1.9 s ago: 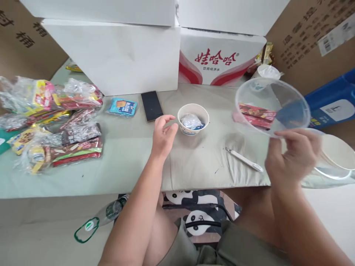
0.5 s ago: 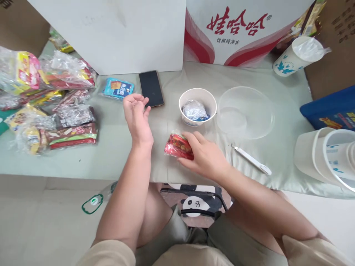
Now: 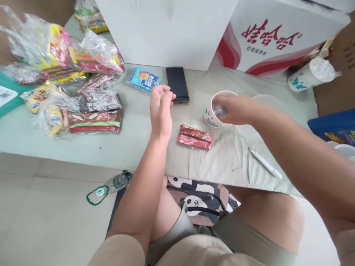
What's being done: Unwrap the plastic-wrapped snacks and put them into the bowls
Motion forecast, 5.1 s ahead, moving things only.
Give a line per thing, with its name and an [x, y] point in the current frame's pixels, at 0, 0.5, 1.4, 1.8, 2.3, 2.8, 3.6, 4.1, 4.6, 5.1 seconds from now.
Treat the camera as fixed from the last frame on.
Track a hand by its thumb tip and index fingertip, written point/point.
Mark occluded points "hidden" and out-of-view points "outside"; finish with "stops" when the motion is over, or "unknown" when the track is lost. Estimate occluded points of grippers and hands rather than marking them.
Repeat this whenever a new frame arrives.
bunch of red snack bars: [196, 137] [196, 137] [196, 137] [230, 145] [213, 119] [207, 117] [226, 136] [207, 121] [222, 144] [219, 145]
bunch of blue snack packets: [220, 111] [228, 101] [175, 120] [177, 124] stops
white utility knife: [265, 163] [265, 163] [265, 163] [265, 163] [265, 163] [265, 163] [255, 148] [251, 156] [269, 145] [282, 147]
clear plastic wrap sheet: [196, 137] [196, 137] [196, 137] [230, 145] [213, 119] [208, 117] [227, 136] [208, 121] [223, 144] [220, 145]
clear plastic wrap sheet: [220, 111] [227, 100] [173, 120] [176, 123] stops
left hand: [168, 86]/[167, 91] [174, 86]/[176, 91] [167, 119]/[168, 111] [200, 119]/[187, 114] [228, 127]/[219, 124] [227, 121]/[219, 113] [234, 149]/[231, 139] [219, 130]/[213, 112] [223, 146]/[221, 121] [220, 134]/[218, 138]
right hand: [218, 118]/[211, 105] [227, 100]/[221, 94] [202, 151]/[201, 137] [241, 157]/[233, 148] [280, 144]/[279, 148] [271, 141]/[272, 136] [245, 154]/[239, 158] [244, 159]/[241, 163] [261, 144]/[258, 142] [229, 158]/[225, 157]

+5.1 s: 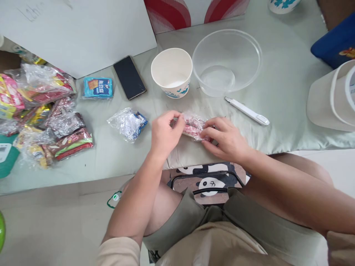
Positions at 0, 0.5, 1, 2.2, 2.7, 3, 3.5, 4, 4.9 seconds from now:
bunch of red snack bars: [192, 127] [196, 129] [199, 125] [204, 131] [204, 131] [196, 132] [196, 135] [198, 140] [267, 31]
clear plastic wrap sheet: [192, 127] [191, 126] [198, 124] [198, 150] [197, 144] [192, 147] [190, 148] [187, 140] [197, 142]
left hand: [183, 117]/[183, 122] [158, 119]/[156, 114] [162, 114]/[161, 112] [179, 140]/[183, 128] [166, 111]/[171, 115] [170, 108]/[173, 114] [173, 105]/[172, 113] [168, 103]/[169, 111] [175, 110]/[175, 116]
right hand: [204, 138]/[201, 138] [237, 130]/[235, 125] [246, 115]/[245, 115] [240, 134]/[230, 140] [240, 120]/[232, 119] [199, 139]/[187, 130] [205, 137]/[195, 128] [205, 140]/[201, 137] [244, 65]/[246, 37]

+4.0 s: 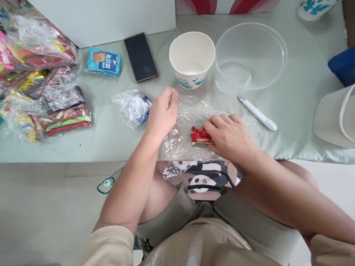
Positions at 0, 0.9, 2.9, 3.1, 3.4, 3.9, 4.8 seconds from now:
bunch of red snack bars: [204, 135] [305, 29] [238, 68] stops
black smartphone: [141, 57] [141, 57] [132, 54] [142, 57] stops
clear plastic wrap sheet: [194, 133] [205, 136] hidden hidden [196, 136] [204, 126] [227, 120]
left hand: [182, 91]/[180, 100] [188, 100]/[186, 106] unknown
right hand: [212, 136]/[208, 133] [274, 62]/[283, 31] [127, 63]/[135, 44] [88, 49]/[97, 38] [277, 144]/[285, 101] [254, 110]/[240, 116] [287, 111]/[280, 117]

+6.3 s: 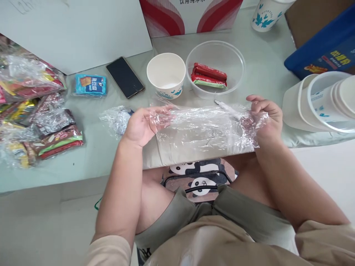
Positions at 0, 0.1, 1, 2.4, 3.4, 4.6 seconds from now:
clear plastic wrap sheet: [205, 127] [206, 127] [208, 129] [208, 140] [203, 143] [208, 119]
left hand: [158, 105]/[164, 113] [154, 98]/[163, 112] [178, 125]/[174, 114] [159, 158]/[169, 156] [196, 129]/[189, 127] [199, 132]/[199, 124]
right hand: [244, 110]/[253, 117] [244, 110]/[255, 119] [250, 118]/[249, 131] [250, 132]/[237, 128] [216, 142]/[209, 126] [217, 124]/[209, 119]

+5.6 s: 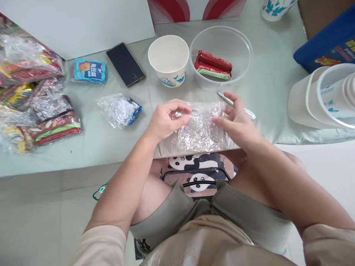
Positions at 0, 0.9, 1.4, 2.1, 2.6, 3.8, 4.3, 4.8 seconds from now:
bunch of blue snack packets: [123, 111] [123, 111] [123, 111] [123, 111] [123, 111] [123, 111] [128, 118] [211, 114]
clear plastic wrap sheet: [199, 128] [203, 123] [202, 131] [202, 123] [198, 122] hidden hidden [169, 59]
clear plastic wrap sheet: [119, 110] [119, 110] [119, 110] [119, 110] [119, 110] [119, 110] [125, 119] [210, 115]
left hand: [193, 116]/[191, 111] [189, 107]/[187, 114] [190, 128]/[194, 121] [200, 127]/[206, 113] [196, 123]/[194, 111] [172, 111]/[163, 123] [185, 164]/[171, 161] [174, 142]/[165, 143]
right hand: [214, 117]/[219, 97] [219, 109]/[216, 113] [216, 115]/[214, 114] [203, 129]/[199, 129] [200, 121]/[204, 118] unknown

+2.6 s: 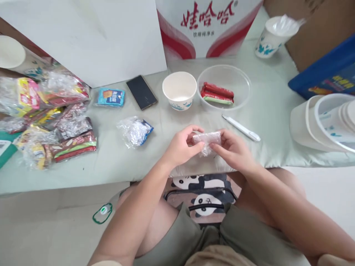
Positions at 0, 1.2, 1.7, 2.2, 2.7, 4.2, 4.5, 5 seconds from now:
bunch of blue snack packets: [137, 132] [137, 132] [142, 136] [219, 135] [204, 126] [187, 118] [190, 126] [207, 136]
white utility knife: [241, 128] [241, 128] [241, 128] [241, 128] [238, 125] [226, 130] [237, 125] [245, 126]
clear plastic wrap sheet: [207, 140] hidden hidden [181, 87] stops
clear plastic wrap sheet: [134, 132] [134, 132] [139, 138] [219, 136] [205, 125] [189, 118] [192, 126] [209, 136]
left hand: [206, 143]/[204, 131] [186, 134]/[177, 145] [196, 185]/[183, 181] [188, 164]/[178, 163] [198, 126]/[197, 117] [188, 122]/[178, 115] [190, 131]/[181, 121] [204, 135]/[199, 135]

